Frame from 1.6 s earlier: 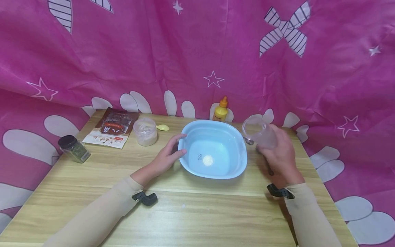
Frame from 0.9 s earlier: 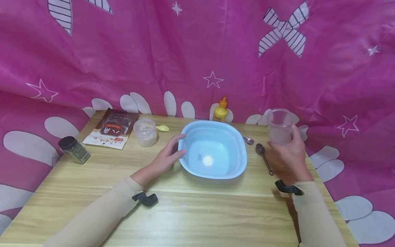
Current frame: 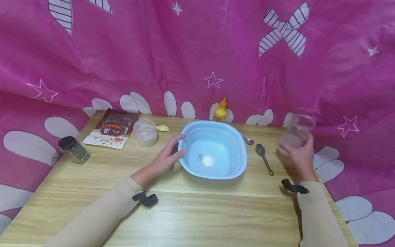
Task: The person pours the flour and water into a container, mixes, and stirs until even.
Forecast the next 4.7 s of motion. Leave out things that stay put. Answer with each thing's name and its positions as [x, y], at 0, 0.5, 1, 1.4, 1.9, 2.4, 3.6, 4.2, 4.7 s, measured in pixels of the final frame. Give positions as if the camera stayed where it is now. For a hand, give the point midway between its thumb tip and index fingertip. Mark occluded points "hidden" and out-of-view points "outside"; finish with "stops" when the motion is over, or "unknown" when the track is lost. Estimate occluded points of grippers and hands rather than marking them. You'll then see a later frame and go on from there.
right hand: [289, 136] [288, 139] [285, 140] [284, 141] [282, 142] [280, 147] [261, 167] stops

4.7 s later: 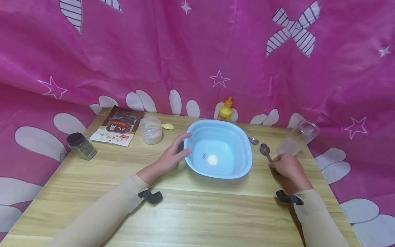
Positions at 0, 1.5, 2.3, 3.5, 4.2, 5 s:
dark brown measuring spoon: [268, 157] [271, 149] [274, 149] [241, 132] [230, 140] [229, 142]
right hand: [268, 167] [274, 150] [276, 142] [242, 123] [228, 133] [226, 136]

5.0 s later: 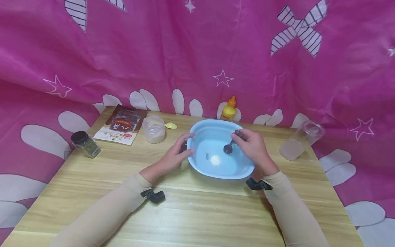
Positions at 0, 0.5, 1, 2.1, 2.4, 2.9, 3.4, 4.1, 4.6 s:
dark brown measuring spoon: [232, 142] [231, 143] [230, 150] [224, 156] [227, 141] [220, 151] [224, 144] [223, 137] [222, 142]
right hand: [229, 136] [229, 137] [225, 148] [221, 150] [224, 138] [217, 146] [217, 142] [217, 135] [216, 142]

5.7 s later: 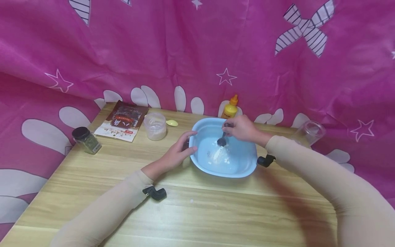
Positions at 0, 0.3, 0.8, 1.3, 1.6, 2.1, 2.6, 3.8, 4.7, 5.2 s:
dark brown measuring spoon: [224, 135] [228, 141] [214, 146] [229, 140] [232, 138] [228, 137] [219, 144] [222, 139] [224, 138] [224, 155]
right hand: [219, 131] [222, 135] [209, 142] [224, 134] [225, 134] [221, 132] [214, 139] [218, 135] [218, 135] [217, 149]

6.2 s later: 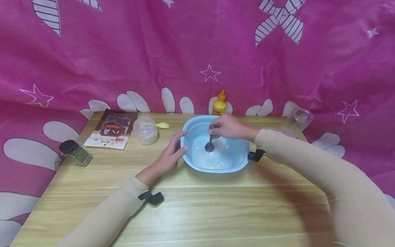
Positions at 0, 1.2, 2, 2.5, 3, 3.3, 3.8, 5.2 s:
dark brown measuring spoon: [210, 139] [217, 136] [205, 131] [218, 150] [216, 128] [203, 136] [223, 145] [219, 130]
right hand: [206, 134] [211, 131] [200, 128] [209, 142] [209, 123] [199, 132] [214, 139] [210, 128]

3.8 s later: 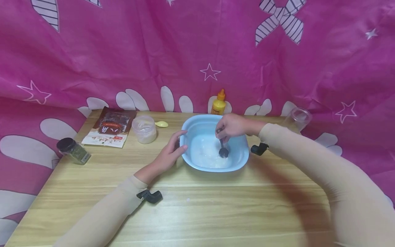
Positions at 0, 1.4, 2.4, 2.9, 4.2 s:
dark brown measuring spoon: [222, 145] [218, 129] [221, 133] [203, 142] [208, 140]
right hand: [213, 139] [209, 128] [212, 129] [199, 137] [203, 134]

